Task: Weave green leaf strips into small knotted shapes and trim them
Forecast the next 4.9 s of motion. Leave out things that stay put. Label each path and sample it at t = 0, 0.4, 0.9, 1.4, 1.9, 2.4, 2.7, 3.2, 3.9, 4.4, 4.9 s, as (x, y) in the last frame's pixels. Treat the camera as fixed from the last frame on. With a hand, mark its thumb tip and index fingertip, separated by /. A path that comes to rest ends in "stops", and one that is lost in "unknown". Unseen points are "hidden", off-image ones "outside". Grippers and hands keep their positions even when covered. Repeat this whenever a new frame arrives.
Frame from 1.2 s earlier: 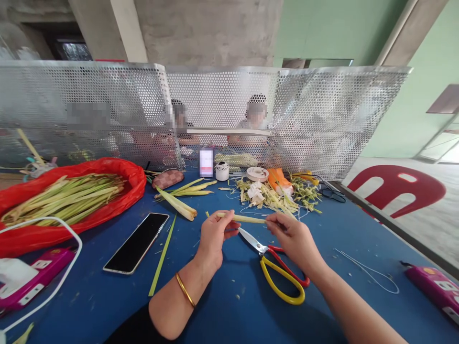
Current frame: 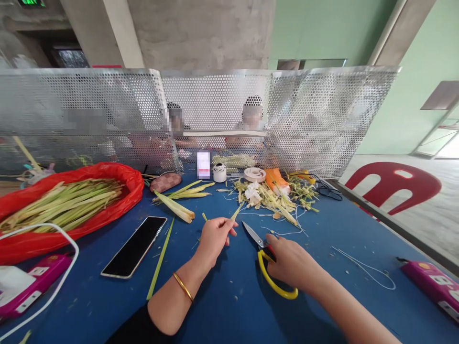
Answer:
pale green leaf strip: (232, 220) (228, 220) (232, 222) (226, 239) (226, 239) (240, 234) (244, 229) (246, 230) (244, 239) (244, 233) (238, 225)
scissors with red and yellow handles: (267, 254) (270, 240) (266, 243) (269, 239) (262, 251) stops
left hand: (234, 220)/(238, 227) (230, 217)/(235, 225) (235, 220)/(239, 229) (235, 219)/(237, 222) (237, 216)/(234, 217) (238, 214)/(238, 224) (254, 229)/(245, 231) (248, 230)/(249, 232) (257, 231)/(244, 230) (242, 222)/(242, 225) (232, 217)/(227, 216)
right hand: (278, 264)/(268, 248) (263, 249)/(258, 233) (256, 247)/(255, 238) (269, 239)/(268, 227) (226, 239)/(234, 241) (237, 232)/(241, 238) (242, 225)/(246, 230) (245, 219)/(250, 229) (244, 236)/(247, 239) (242, 235)/(241, 227) (245, 227)/(241, 225)

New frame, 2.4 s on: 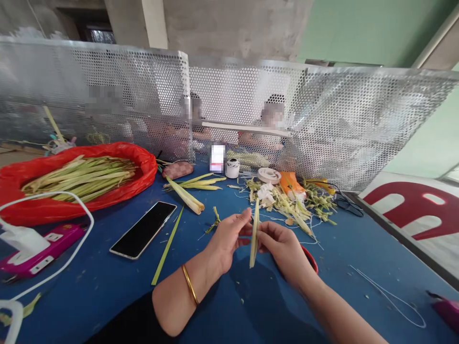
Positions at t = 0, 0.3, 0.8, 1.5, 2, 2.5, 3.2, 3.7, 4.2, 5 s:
pale green leaf strip: (255, 234) (258, 229) (261, 231) (257, 240) (257, 233) (251, 224) (250, 224) (251, 224) (250, 219) (246, 215)
left hand: (255, 212)/(252, 223) (272, 231)/(259, 231) (263, 231)/(262, 233) (274, 234)/(258, 230) (257, 222)/(256, 225) (245, 215)/(240, 212) (249, 231)/(253, 215) (254, 232)/(254, 211) (252, 229)/(250, 205) (249, 223)/(243, 203)
right hand: (252, 231)/(255, 238) (258, 225)/(260, 231) (263, 219)/(265, 230) (258, 237)/(260, 240) (256, 235)/(255, 227) (259, 227)/(255, 224) (256, 229)/(255, 223) (260, 226)/(256, 221) (263, 220)/(262, 219) (265, 233)/(251, 221)

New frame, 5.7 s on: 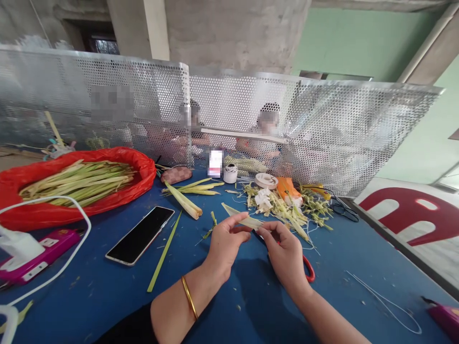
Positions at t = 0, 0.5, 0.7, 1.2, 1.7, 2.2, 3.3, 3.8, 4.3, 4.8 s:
pale green leaf strip: (249, 222) (246, 223) (247, 222) (243, 221) (240, 219) (242, 218) (252, 217) (254, 217) (256, 215) (250, 217)
left hand: (251, 235)/(248, 214) (247, 221)/(231, 201) (246, 220)/(222, 199) (238, 208)/(215, 195) (253, 224)/(252, 231) (257, 225)/(252, 232) (260, 231)/(260, 232) (263, 233)/(259, 233) (267, 239)/(264, 234) (258, 232)/(256, 229)
right hand: (262, 227)/(261, 231) (259, 228)/(259, 233) (259, 228)/(260, 230) (254, 229)/(254, 231) (251, 230)/(254, 230) (262, 233)/(254, 228) (257, 232)/(262, 221) (259, 233)/(265, 225) (262, 235)/(266, 231) (262, 234)/(258, 236)

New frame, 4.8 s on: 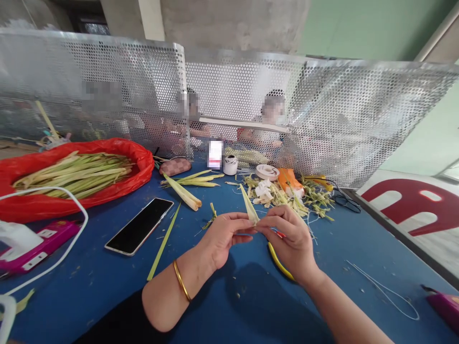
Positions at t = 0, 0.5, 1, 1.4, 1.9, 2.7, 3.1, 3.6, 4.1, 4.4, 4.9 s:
left hand: (257, 222)/(255, 220) (260, 219)/(259, 221) (264, 225)/(265, 223) (264, 224)/(264, 224) (260, 219)/(260, 221) (261, 221)/(262, 223) (257, 216)/(258, 227) (257, 220)/(256, 224) (261, 221)/(261, 221) (259, 221)/(261, 222) (257, 219)/(257, 221)
right hand: (261, 224)/(257, 226) (262, 220)/(259, 226) (263, 219)/(262, 225) (260, 219)/(263, 218) (265, 222)/(256, 223) (260, 219)/(262, 222) (261, 221)/(262, 223) (261, 221)/(259, 227) (262, 219)/(261, 224) (261, 219)/(261, 223) (261, 220)/(257, 226)

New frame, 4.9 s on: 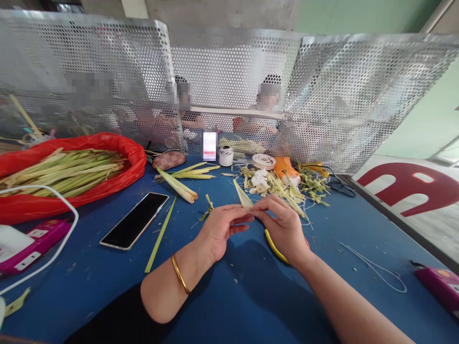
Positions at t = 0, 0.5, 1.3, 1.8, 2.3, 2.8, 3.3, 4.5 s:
right hand: (256, 209)/(252, 215) (254, 210)/(253, 215) (253, 209)/(256, 202) (254, 208)/(254, 215) (255, 208)/(259, 202) (255, 210)/(253, 213) stops

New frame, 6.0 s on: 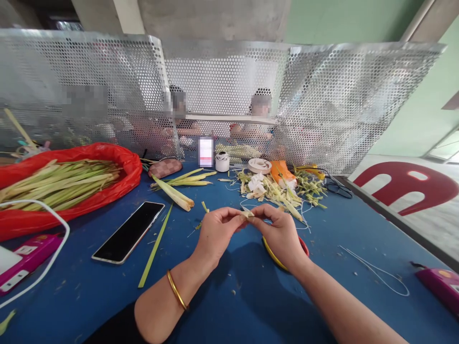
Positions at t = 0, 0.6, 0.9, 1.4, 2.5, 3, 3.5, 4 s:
right hand: (248, 216)/(247, 220) (247, 218)/(245, 217) (247, 217)/(246, 221) (250, 215)/(248, 224) (250, 213)/(253, 227) (246, 215)/(247, 222) (247, 219)/(246, 220) (249, 216)/(252, 225)

